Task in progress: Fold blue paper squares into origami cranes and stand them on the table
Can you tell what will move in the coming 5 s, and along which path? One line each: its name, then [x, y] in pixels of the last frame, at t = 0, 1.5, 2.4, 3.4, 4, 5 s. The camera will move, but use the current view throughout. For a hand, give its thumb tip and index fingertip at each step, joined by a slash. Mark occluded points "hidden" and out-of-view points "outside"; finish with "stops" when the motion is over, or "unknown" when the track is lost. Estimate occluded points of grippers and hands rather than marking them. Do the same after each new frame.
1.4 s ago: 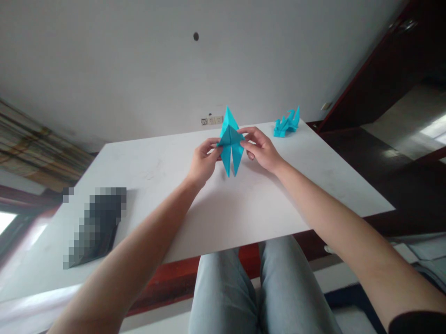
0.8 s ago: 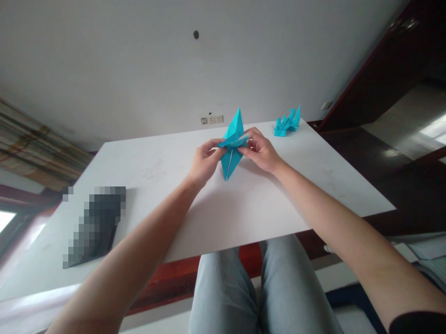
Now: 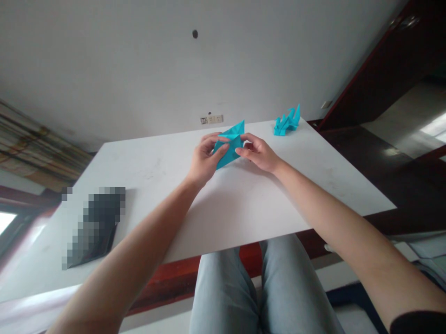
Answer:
creased blue origami paper: [229, 146] [236, 152] hidden [226, 140] [225, 156] [226, 176]
left hand: [230, 145]/[225, 144] [225, 139]/[218, 150] [250, 182]/[231, 131] [192, 125]/[190, 135] [212, 169]/[213, 158] [217, 183]/[188, 165]
right hand: [234, 151]/[234, 143] [233, 153]/[232, 130] unknown

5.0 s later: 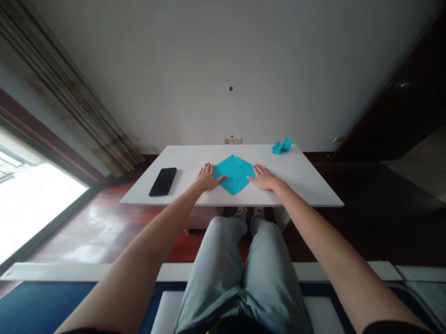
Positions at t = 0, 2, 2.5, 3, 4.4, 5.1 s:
creased blue origami paper: [233, 174] [191, 154] [185, 157] [181, 157] stops
blue origami crane: [277, 148] [277, 148] [277, 148] [277, 148] [236, 152] [235, 151]
left hand: [227, 177]/[211, 165] [183, 163]/[179, 152] [170, 151]/[163, 148] [239, 160]/[234, 145] [240, 161]/[234, 142] [234, 156]/[232, 155]

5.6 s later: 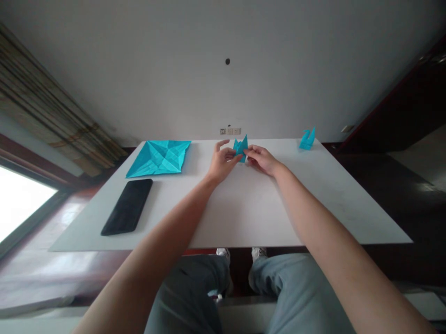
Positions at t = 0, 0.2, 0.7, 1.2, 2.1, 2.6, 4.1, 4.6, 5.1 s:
blue origami crane: [241, 149] [243, 150] [244, 155] [242, 159] [241, 159] [243, 153] stops
left hand: [242, 156]/[236, 156] [240, 152]/[237, 150] [240, 150]/[238, 153] [236, 149]/[236, 151] [238, 149]/[233, 151] [244, 155]/[238, 154] stops
right hand: [242, 151]/[246, 155] [243, 151]/[246, 154] [245, 149]/[245, 157] [243, 153]/[247, 162] [239, 159]/[242, 158] [243, 151]/[249, 149] [241, 159]/[244, 150] [239, 157]/[243, 151] [239, 154]/[243, 153]

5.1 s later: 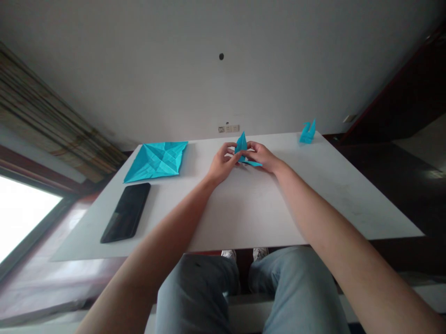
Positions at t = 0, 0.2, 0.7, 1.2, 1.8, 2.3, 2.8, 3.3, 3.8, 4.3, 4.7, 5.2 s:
blue origami crane: [242, 150] [242, 151] [241, 155] [242, 158] [241, 158] [241, 159] [241, 158] [243, 155] [242, 160] [246, 164] [232, 148] [230, 147]
left hand: [242, 152]/[237, 147] [238, 148]/[235, 146] [241, 155]/[237, 153] [244, 156]/[240, 149] [239, 154]/[238, 154] [239, 153]/[239, 153] [238, 152]/[237, 153] [235, 145]/[238, 153] [248, 158]/[238, 149] [250, 159]/[246, 158] [230, 140]/[223, 147] [225, 137]/[218, 145]
right hand: [237, 152]/[241, 151] [238, 150]/[242, 150] [240, 147]/[241, 154] [239, 150]/[243, 152] [240, 149]/[245, 152] [241, 143]/[241, 153] [241, 137]/[242, 153] [245, 144]/[246, 148] [250, 141]/[251, 146] [249, 133]/[250, 145] [240, 153]/[240, 151] [236, 150]/[238, 159]

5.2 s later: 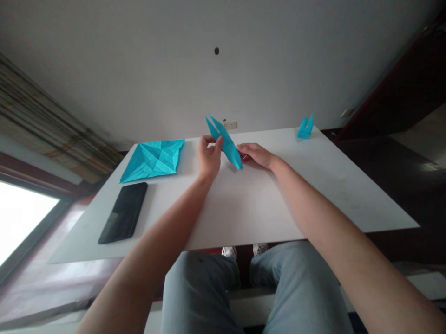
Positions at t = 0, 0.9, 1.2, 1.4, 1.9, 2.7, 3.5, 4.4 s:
blue origami crane: [227, 144] [223, 136] [223, 135] [222, 135] [220, 140] [234, 150] [238, 149] [231, 138]
left hand: [222, 134]/[215, 143] [220, 135]/[221, 143] [216, 131]/[223, 139] [219, 132]/[222, 138] [219, 136]/[215, 142] [238, 145]/[227, 144] [240, 158]/[233, 149] [228, 138]/[223, 143]
right hand: [233, 147]/[236, 156] [232, 147]/[238, 156] [235, 149]/[239, 159] [235, 149]/[238, 159] [232, 156]/[237, 159] [233, 149]/[234, 155] [235, 146]/[239, 141] [231, 161]/[234, 154]

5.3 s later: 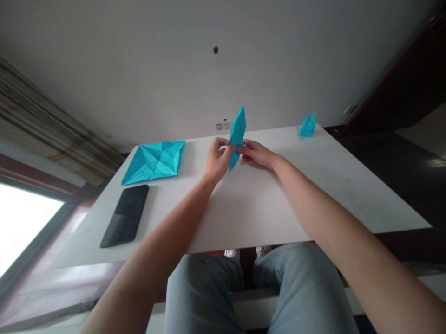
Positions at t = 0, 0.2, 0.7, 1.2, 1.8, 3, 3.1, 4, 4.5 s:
blue origami crane: [237, 138] [236, 144] [235, 145] [230, 141] [233, 142] [242, 148] [242, 149] [236, 145] [239, 144]
left hand: [236, 141]/[227, 147] [234, 144]/[225, 149] [231, 151]/[225, 151] [231, 148]/[223, 148] [229, 140]/[222, 143] [238, 144]/[234, 150] [239, 143]/[234, 150] [227, 138]/[226, 146] [230, 145]/[233, 138]
right hand: [233, 149]/[237, 149] [233, 157]/[237, 146] [232, 159]/[236, 145] [235, 150]/[236, 147] [239, 144]/[242, 145] [242, 147]/[243, 143] [243, 147]/[242, 143] [238, 142]/[243, 140] [241, 140]/[242, 138]

